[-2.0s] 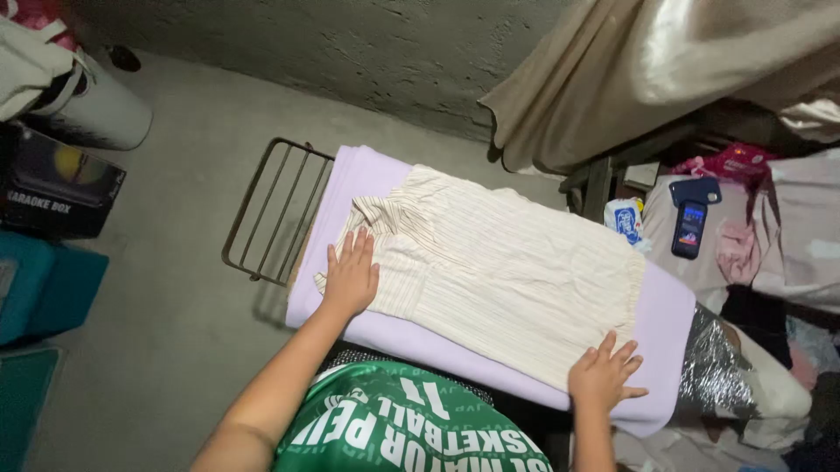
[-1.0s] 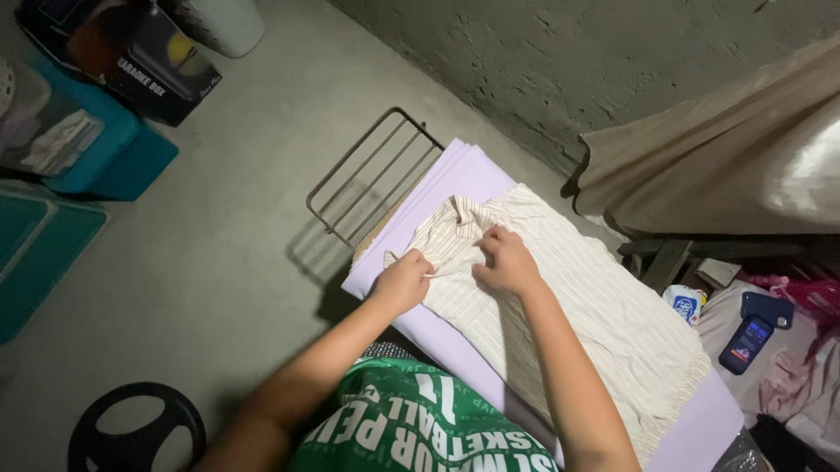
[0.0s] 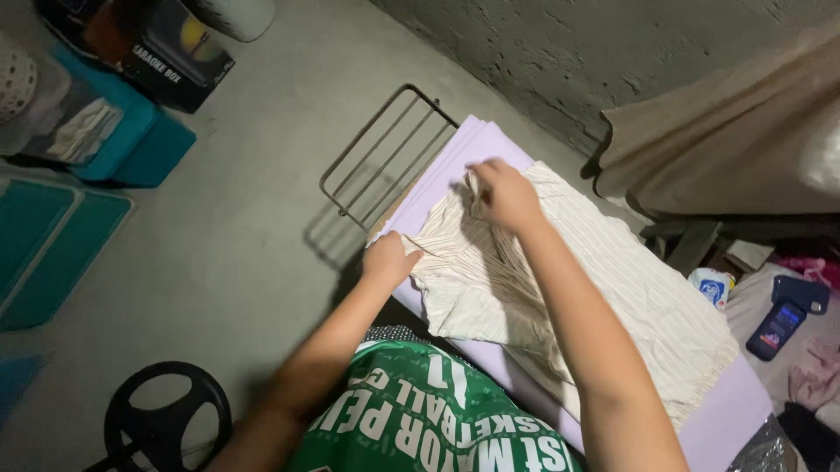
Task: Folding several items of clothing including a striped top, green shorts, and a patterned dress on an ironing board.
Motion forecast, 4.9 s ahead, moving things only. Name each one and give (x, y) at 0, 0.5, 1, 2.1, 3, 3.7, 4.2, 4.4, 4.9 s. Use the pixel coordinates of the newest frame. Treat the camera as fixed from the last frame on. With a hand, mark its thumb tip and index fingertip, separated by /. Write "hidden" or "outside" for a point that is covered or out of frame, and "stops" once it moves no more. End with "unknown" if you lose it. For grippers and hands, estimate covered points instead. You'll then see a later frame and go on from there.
cream striped top: (575, 302) (564, 291) (572, 282) (584, 304) (572, 305) (566, 307) (566, 307) (566, 307) (547, 320)
left hand: (424, 254)/(397, 241) (424, 276)/(419, 273) (424, 293)/(439, 286) (436, 275)/(443, 265) (462, 272)/(467, 265) (504, 310)/(522, 286) (450, 253)/(450, 218) (467, 208)/(461, 175) (518, 187)/(501, 173)
right hand: (485, 199)/(470, 168) (495, 198)/(491, 187) (492, 219)/(485, 217) (472, 266)/(464, 262) (616, 407)/(621, 391) (523, 347)/(535, 323) (595, 396)/(616, 385) (628, 386)/(656, 385) (652, 318)/(661, 307)

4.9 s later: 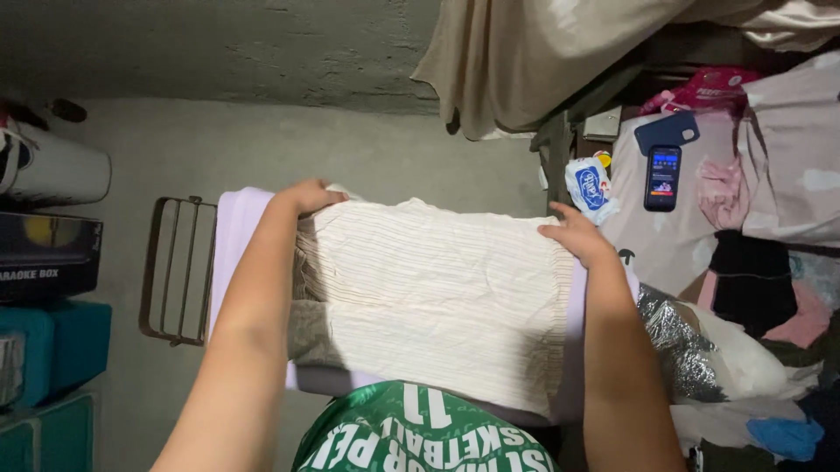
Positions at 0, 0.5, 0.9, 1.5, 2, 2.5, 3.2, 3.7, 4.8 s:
cream striped top: (433, 299) (409, 282) (407, 326) (415, 328) (433, 323) (425, 315) (423, 309) (382, 298) (332, 287)
left hand: (341, 192)/(328, 186) (265, 199)/(251, 192) (253, 312)/(256, 308) (294, 304)/(300, 294) (309, 292)/(318, 268) (339, 283)/(336, 253) (383, 303)/(385, 272) (400, 311)/(405, 283) (288, 284)/(277, 258)
right hand: (538, 226)/(548, 205) (571, 254)/(571, 248) (541, 355)/(540, 357) (393, 307)/(401, 285) (390, 308)/(402, 283) (505, 295)/(516, 267) (531, 337)/(538, 331) (414, 318)/(430, 289) (291, 325)/(286, 308)

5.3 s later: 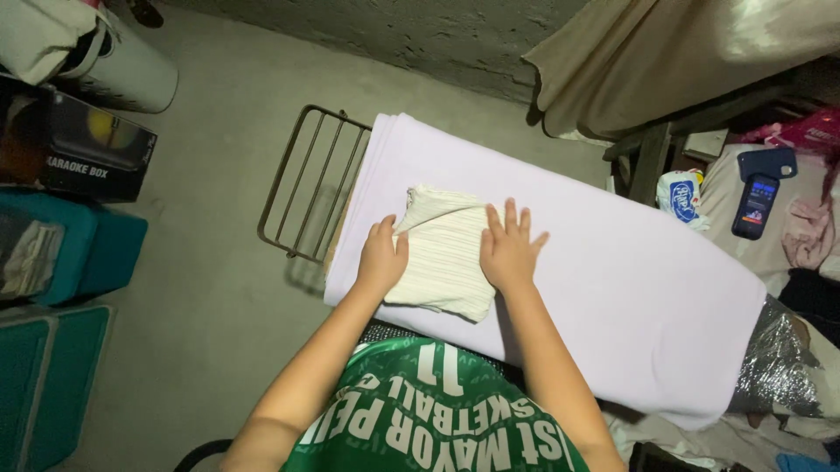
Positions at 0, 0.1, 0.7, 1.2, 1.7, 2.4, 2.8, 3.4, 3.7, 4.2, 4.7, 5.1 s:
cream striped top: (442, 254) (444, 252) (484, 239) (559, 347) outside outside outside outside outside hidden hidden hidden
left hand: (405, 237)/(393, 216) (412, 246)/(391, 222) (461, 270)/(482, 277) (564, 321)/(581, 351) outside outside outside outside outside (775, 409)/(763, 391) (755, 421)/(749, 408) outside
right hand: (483, 231)/(488, 206) (491, 238)/(502, 213) (512, 292)/(521, 255) (653, 408)/(650, 373) outside outside outside outside outside (755, 410)/(760, 426) outside outside

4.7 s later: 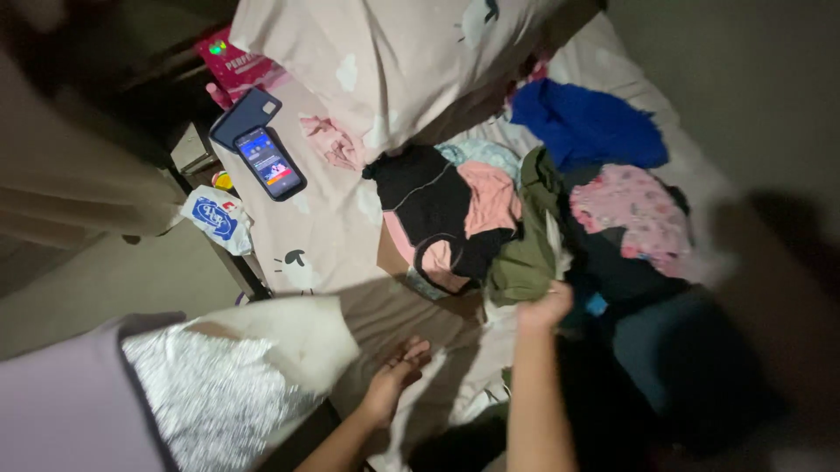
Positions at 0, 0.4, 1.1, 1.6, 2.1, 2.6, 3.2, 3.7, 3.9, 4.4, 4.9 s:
olive green shorts: (532, 243) outside outside outside outside hidden outside outside outside outside hidden
left hand: (412, 359)/(417, 337) (429, 421)/(475, 412) outside outside outside unknown
right hand: (554, 276)/(545, 255) outside outside outside outside unknown

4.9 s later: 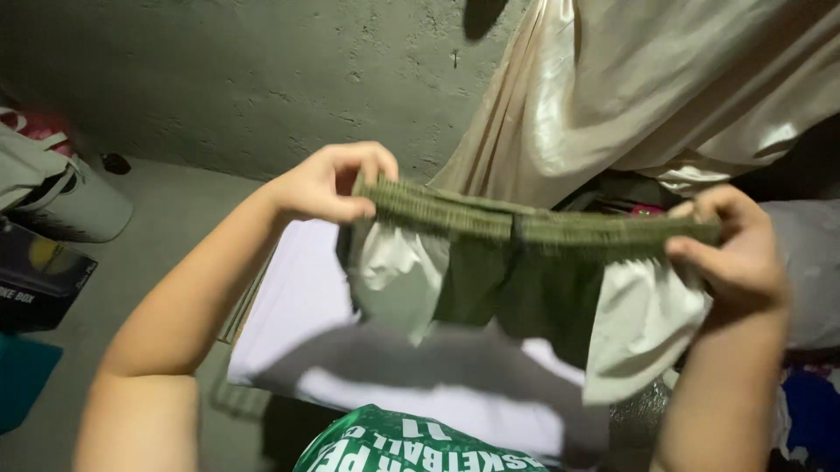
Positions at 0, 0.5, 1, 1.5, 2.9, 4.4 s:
olive green shorts: (525, 269) (483, 224) (463, 261) (423, 318) (456, 313) (441, 314)
left hand: (375, 220)/(362, 197) (485, 231)/(482, 214) (466, 276)/(473, 230) (389, 281)/(403, 253) (377, 348)/(372, 339) (357, 354)/(368, 344)
right hand: (664, 246)/(694, 232) (491, 245)/(507, 217) (464, 277)/(487, 239) (457, 345)/(456, 307) (482, 386)/(468, 334) (515, 402)/(501, 386)

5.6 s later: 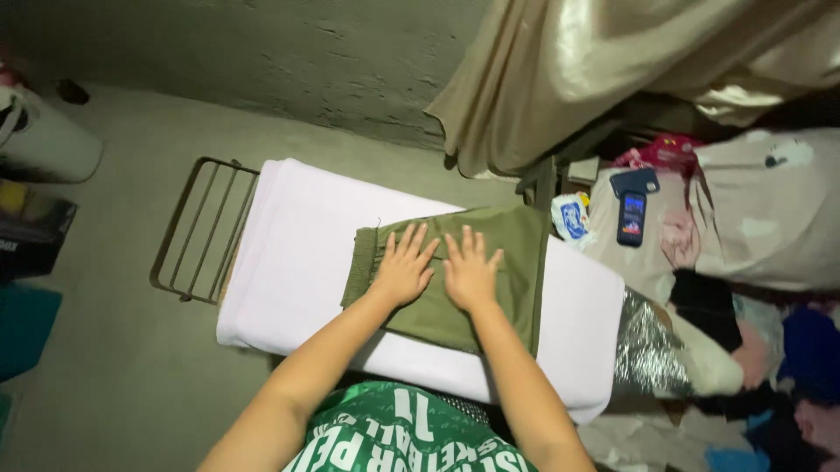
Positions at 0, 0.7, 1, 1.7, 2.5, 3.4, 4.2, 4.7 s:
olive green shorts: (453, 278) (446, 276) (435, 285) (432, 290) (430, 285) (435, 283) (433, 282) (468, 279)
left hand: (431, 271)/(436, 237) (475, 279)/(479, 247) (455, 281)/(468, 263) (447, 267)/(456, 259) (463, 248)/(459, 237) (461, 273)/(465, 237) (353, 285)/(358, 258) (477, 325)/(474, 288)
right hand: (447, 262)/(450, 235) (510, 221)/(508, 190) (522, 265)/(515, 249) (515, 267)/(526, 249) (515, 260)/(517, 247) (469, 270)/(474, 244) (423, 281)/(428, 249) (486, 303)/(486, 283)

